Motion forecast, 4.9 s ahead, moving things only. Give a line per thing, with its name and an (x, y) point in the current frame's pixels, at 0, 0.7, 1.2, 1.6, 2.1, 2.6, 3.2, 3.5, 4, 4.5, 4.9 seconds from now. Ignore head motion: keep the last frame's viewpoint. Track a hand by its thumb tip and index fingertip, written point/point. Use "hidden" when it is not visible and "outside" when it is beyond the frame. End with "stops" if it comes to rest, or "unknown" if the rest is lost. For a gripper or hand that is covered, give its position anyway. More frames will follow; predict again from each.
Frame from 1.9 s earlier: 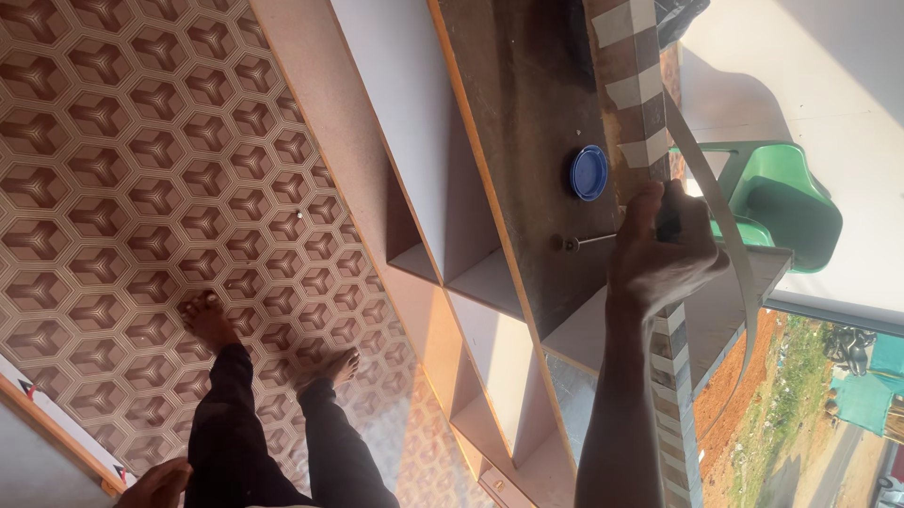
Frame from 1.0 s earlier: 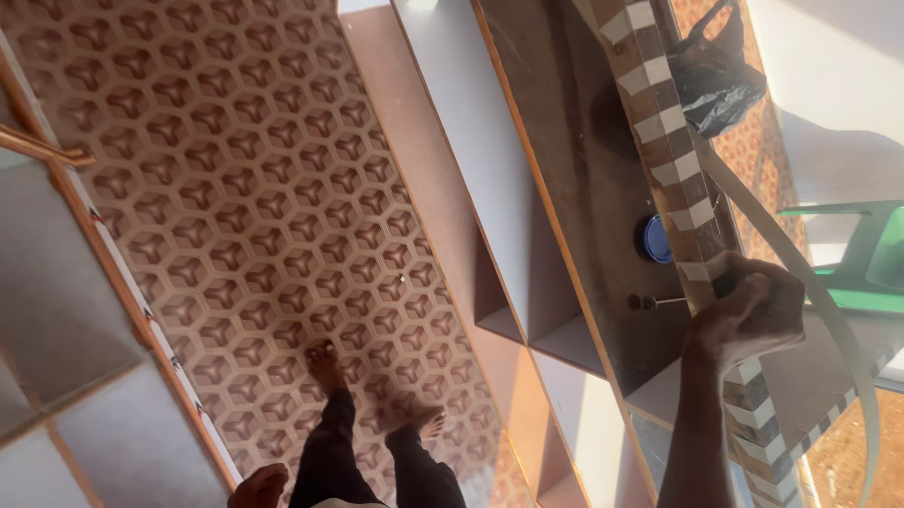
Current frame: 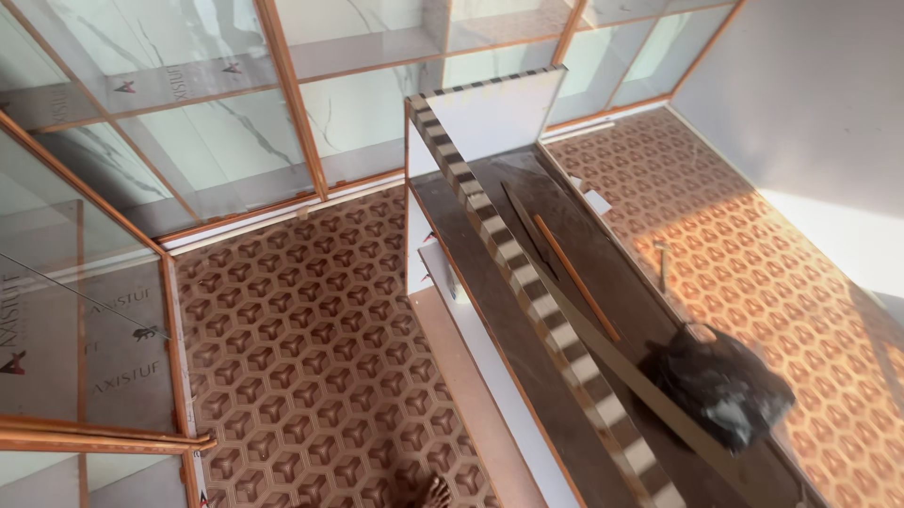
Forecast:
right hand: (625, 437)/(625, 435) (401, 267)/(401, 266) (368, 196)/(367, 195) (381, 165)/(379, 162) (387, 113)/(386, 111) (382, 118)/(382, 120) (362, 152)/(363, 157) (363, 163)/(363, 166) (362, 176)/(367, 179) (374, 156)/(374, 160) (371, 153)/(371, 155)

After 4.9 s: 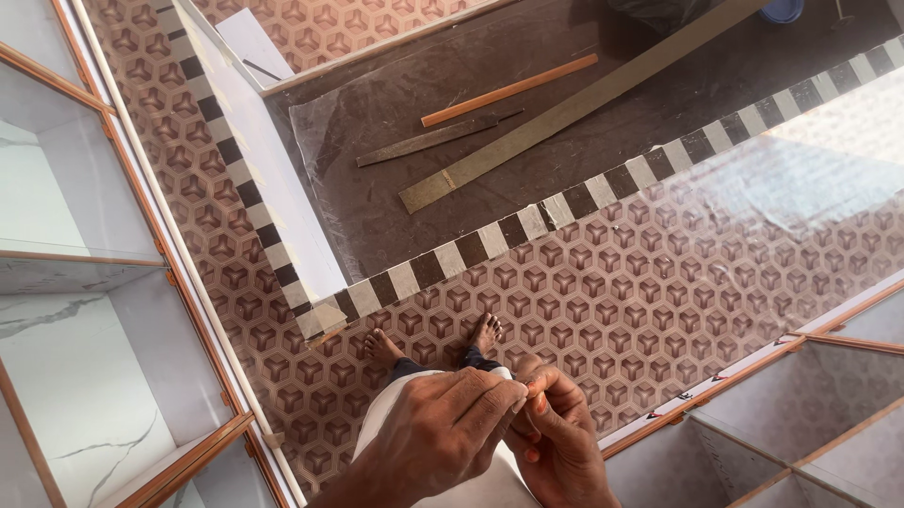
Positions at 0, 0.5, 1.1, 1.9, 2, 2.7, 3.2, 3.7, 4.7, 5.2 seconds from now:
red and blue hand plane: hidden hidden hidden hidden hidden outside outside (733, 62) (517, 272) (550, 195)
left hand: (517, 408)/(516, 385) (521, 394)/(508, 366) (433, 368)/(416, 385) (363, 315)/(356, 302) (379, 313)/(368, 293) (617, 183)/(605, 176) (616, 129)/(578, 126) (723, 90)/(704, 99) (580, 167)/(580, 167) (579, 183)/(614, 153)
right hand: (540, 395)/(532, 393) (528, 399)/(524, 379) (541, 390)/(534, 393) (546, 370)/(530, 391) (542, 372)/(525, 389) (647, 383)/(623, 389) (702, 359)/(679, 360) (508, 387)/(522, 378) (512, 303)/(515, 287) (555, 251)/(534, 259)

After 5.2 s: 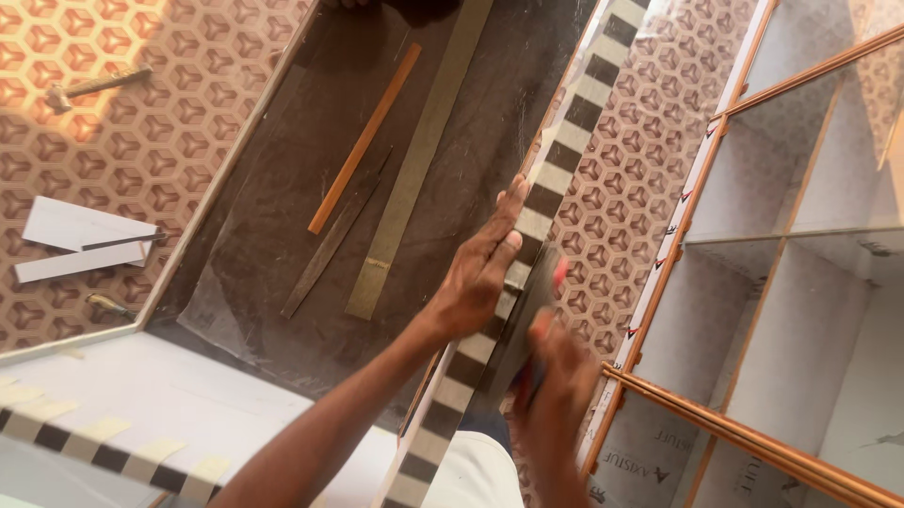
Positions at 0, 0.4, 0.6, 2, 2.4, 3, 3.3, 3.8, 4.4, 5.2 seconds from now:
red and blue hand plane: (523, 332) (566, 236) (522, 334) (568, 252) (615, 155) (572, 246) (603, 179) (632, 264) (504, 373) (558, 299)
left hand: (516, 237)/(524, 181) (518, 234)/(527, 180) (521, 233)/(527, 180) (522, 233)/(529, 181) (522, 235)/(532, 183) (525, 235)/(530, 187) (525, 237)/(528, 189) (531, 295)/(516, 274) (516, 184)/(515, 200) (541, 181)/(534, 144)
right hand: (544, 324)/(529, 339) (587, 247)/(572, 262) (560, 304)/(542, 329) (559, 278)/(542, 292) (605, 182)/(590, 206) (551, 281)/(542, 294) (598, 212)/(567, 227) (620, 273)/(597, 276) (485, 398)/(489, 401) (531, 306)/(539, 327)

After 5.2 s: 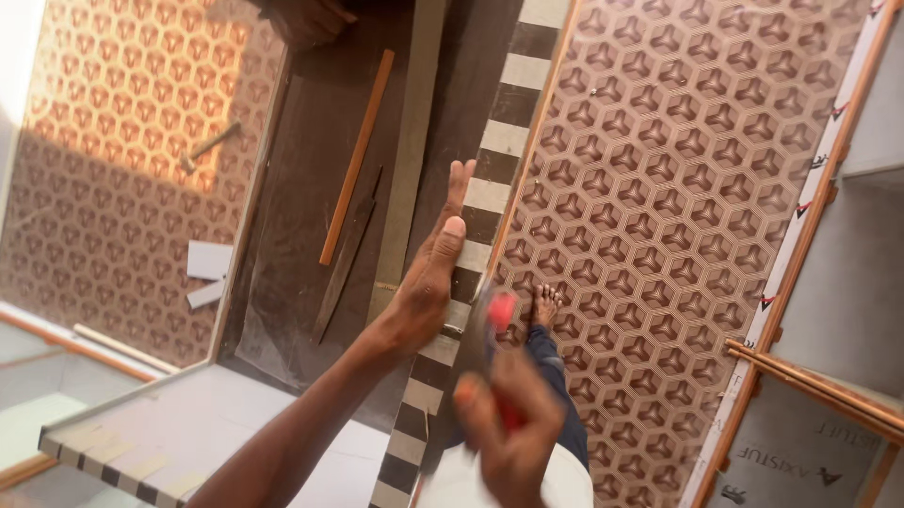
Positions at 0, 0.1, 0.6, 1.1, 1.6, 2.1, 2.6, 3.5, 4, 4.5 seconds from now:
red and blue hand plane: (484, 360) (532, 185) (508, 281) (508, 298) (649, 24) (710, 421) (655, 318) outside outside outside
left hand: (452, 220)/(460, 167) (454, 219)/(462, 163) (454, 213)/(466, 159) (455, 212)/(467, 161) (516, 248)/(479, 182) (515, 219)/(481, 208) (492, 130)/(470, 95) outside outside outside
right hand: (473, 361)/(492, 381) (545, 188)/(543, 226) (493, 277)/(514, 293) (496, 278)/(519, 257) (671, 27)/(647, 49) (720, 385)/(703, 384) (670, 325)/(672, 315) outside outside outside

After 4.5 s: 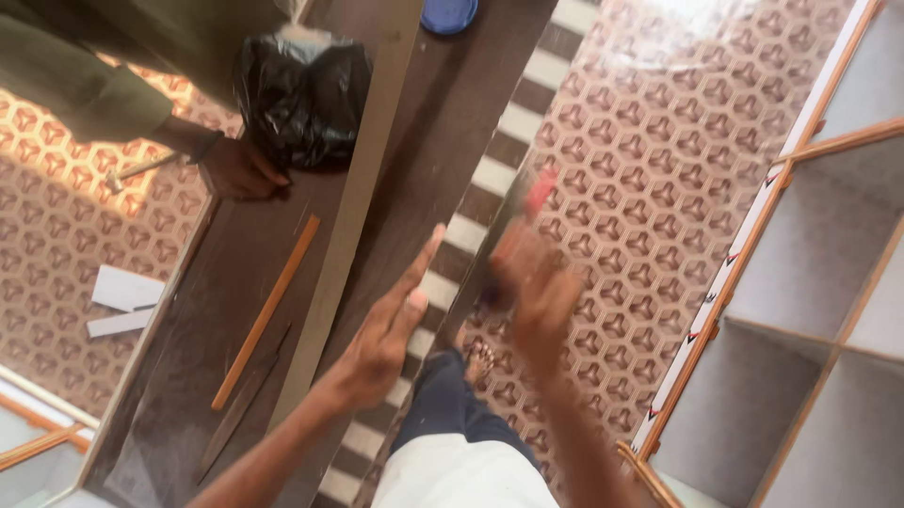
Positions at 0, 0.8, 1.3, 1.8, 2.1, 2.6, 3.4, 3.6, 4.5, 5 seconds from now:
red and blue hand plane: (508, 243) (597, 324) (565, 202) outside (600, 59) outside (608, 78) outside (722, 165) (696, 187)
left hand: (420, 294)/(435, 235) (517, 179)/(496, 158) outside outside outside outside outside outside (715, 70)/(734, 20) outside/(503, 0)
right hand: (522, 242)/(527, 234) (631, 319)/(607, 308) (586, 203)/(574, 178) outside (632, 9)/(624, 47) outside (631, 30)/(628, 34) outside (803, 138)/(724, 115) (756, 176)/(700, 143)

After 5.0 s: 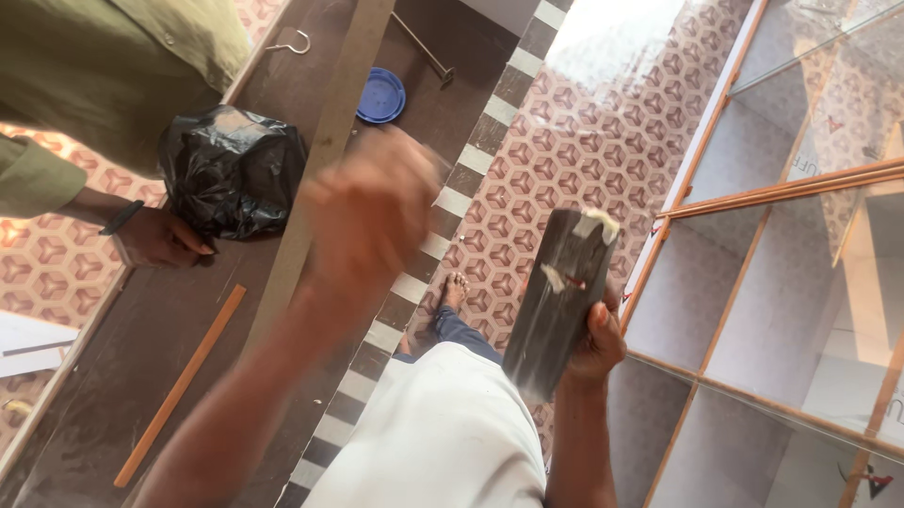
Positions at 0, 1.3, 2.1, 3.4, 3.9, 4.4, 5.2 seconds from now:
red and blue hand plane: (559, 303) (482, 310) (454, 311) (395, 312) (378, 323) (373, 322) (378, 317)
left hand: (425, 165)/(409, 183) (239, 248)/(235, 270) (373, 311)/(330, 318) (352, 321)/(346, 283) (349, 319)/(345, 293) (343, 329)/(333, 295) (324, 299)/(324, 280)
right hand: (596, 303)/(564, 268) (521, 284)/(459, 275) (491, 284)/(439, 282) (431, 288)/(398, 289) (411, 301)/(384, 327) (406, 304)/(369, 306) (413, 298)/(373, 291)

